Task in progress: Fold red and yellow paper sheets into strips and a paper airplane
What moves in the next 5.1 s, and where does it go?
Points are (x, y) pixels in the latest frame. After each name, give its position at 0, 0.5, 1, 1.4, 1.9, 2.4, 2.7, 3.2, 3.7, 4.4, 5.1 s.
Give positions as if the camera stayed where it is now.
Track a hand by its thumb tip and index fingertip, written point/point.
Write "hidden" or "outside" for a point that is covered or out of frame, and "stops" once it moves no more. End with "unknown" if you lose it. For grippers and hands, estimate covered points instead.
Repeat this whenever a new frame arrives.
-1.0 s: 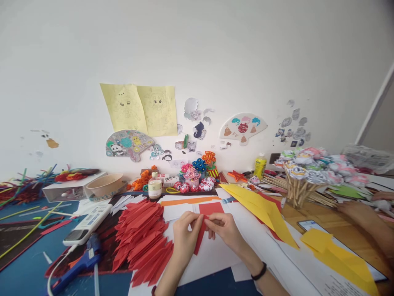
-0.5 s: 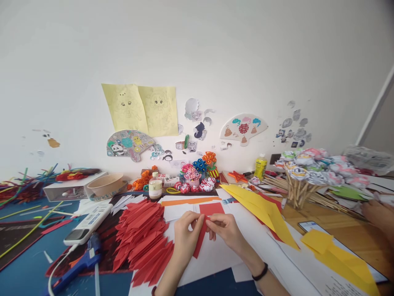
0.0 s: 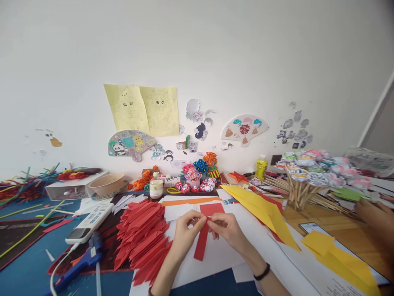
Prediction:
red paper strip: (202, 239) (205, 242) (211, 251) (212, 250) (208, 245) (206, 246) (203, 248) (201, 246) (202, 244) (208, 233) (215, 222)
left hand: (206, 217)/(207, 221) (206, 219)/(206, 223) (207, 222)/(204, 230) (207, 221)/(204, 231) (206, 219)/(208, 225) (205, 219)/(205, 227) (206, 222)/(206, 229) (204, 220)/(203, 228) (204, 221)/(205, 228) (206, 225)/(205, 231) (205, 228)/(205, 232)
right hand: (209, 222)/(210, 232) (209, 224)/(212, 235) (210, 228)/(213, 238) (210, 226)/(214, 236) (211, 223)/(214, 234) (208, 226)/(210, 233) (207, 225)/(209, 236) (207, 224)/(212, 240) (209, 221)/(213, 236) (213, 214)/(218, 229) (224, 205)/(225, 218)

